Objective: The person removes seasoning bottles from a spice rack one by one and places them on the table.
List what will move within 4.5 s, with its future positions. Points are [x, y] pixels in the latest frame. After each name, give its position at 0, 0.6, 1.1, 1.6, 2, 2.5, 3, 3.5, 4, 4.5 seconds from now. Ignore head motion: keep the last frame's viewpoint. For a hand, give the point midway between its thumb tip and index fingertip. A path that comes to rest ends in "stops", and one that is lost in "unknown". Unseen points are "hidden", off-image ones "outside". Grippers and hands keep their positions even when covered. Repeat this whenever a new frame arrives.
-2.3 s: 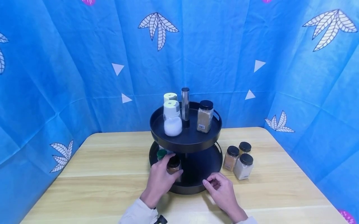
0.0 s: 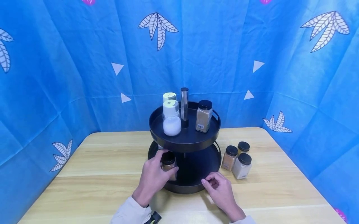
black-lidded jar of brown spice: [169, 166] [168, 166] [166, 166] [163, 166] [161, 165] [158, 164] [154, 164] [149, 164] [145, 163] [142, 162]
left hand: [170, 160] [169, 160] [167, 159] [164, 159] [163, 159] [158, 157] [154, 156] [150, 157] [146, 157] [142, 156]

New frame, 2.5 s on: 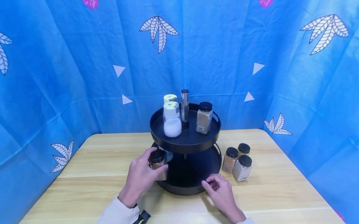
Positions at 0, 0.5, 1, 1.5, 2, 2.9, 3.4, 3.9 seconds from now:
black-lidded jar of brown spice: [159, 165] [155, 165] [150, 165] [146, 163] [143, 162] [139, 164] stops
left hand: [159, 157] [155, 157] [151, 158] [147, 157] [143, 156] [138, 157] [139, 159] [140, 161]

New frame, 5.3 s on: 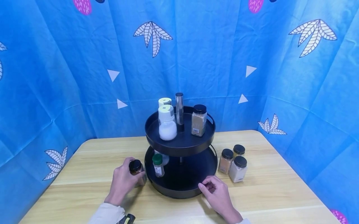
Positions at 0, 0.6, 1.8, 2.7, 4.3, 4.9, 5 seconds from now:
left hand: [136, 167] [137, 164] [158, 160] [157, 159] [154, 160] [150, 160] [150, 160]

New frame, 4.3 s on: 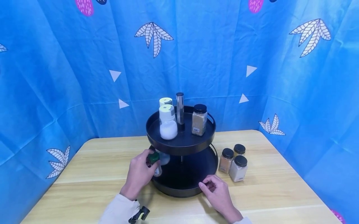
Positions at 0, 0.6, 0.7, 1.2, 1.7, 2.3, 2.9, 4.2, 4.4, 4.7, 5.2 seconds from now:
small green-capped spice bottle: [156, 164] [154, 164] [153, 164] [150, 164] [147, 166] [144, 169] [143, 172] [142, 182] stops
left hand: [154, 159] [151, 159] [151, 158] [148, 158] [145, 160] [142, 163] [140, 166] [140, 176] [140, 176] stops

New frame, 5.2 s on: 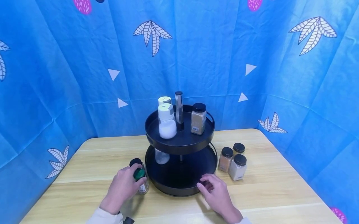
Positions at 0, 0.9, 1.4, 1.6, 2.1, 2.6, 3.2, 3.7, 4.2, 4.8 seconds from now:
small green-capped spice bottle: [141, 180] [136, 179] [132, 178] stops
clear shaker bottle with pink cap: [162, 156] [162, 156] [162, 156] [162, 156] [162, 156] [162, 156] [167, 167] stops
left hand: [141, 173] [153, 167] [162, 167] [159, 167] [158, 166] [160, 165] [168, 162] stops
right hand: [196, 185] [178, 192] [184, 189] [196, 184] [207, 173] [192, 187] [201, 182] stops

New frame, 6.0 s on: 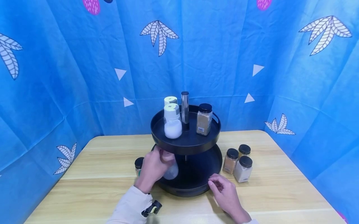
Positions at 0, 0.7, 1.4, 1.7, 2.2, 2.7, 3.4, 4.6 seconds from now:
clear shaker bottle with pink cap: [169, 165] [164, 163] [161, 160] [159, 160] [157, 159] [155, 157] [153, 155] [150, 150]
left hand: [166, 156] [161, 154] [157, 152] [156, 152] [153, 150] [150, 148] [148, 146] [144, 141]

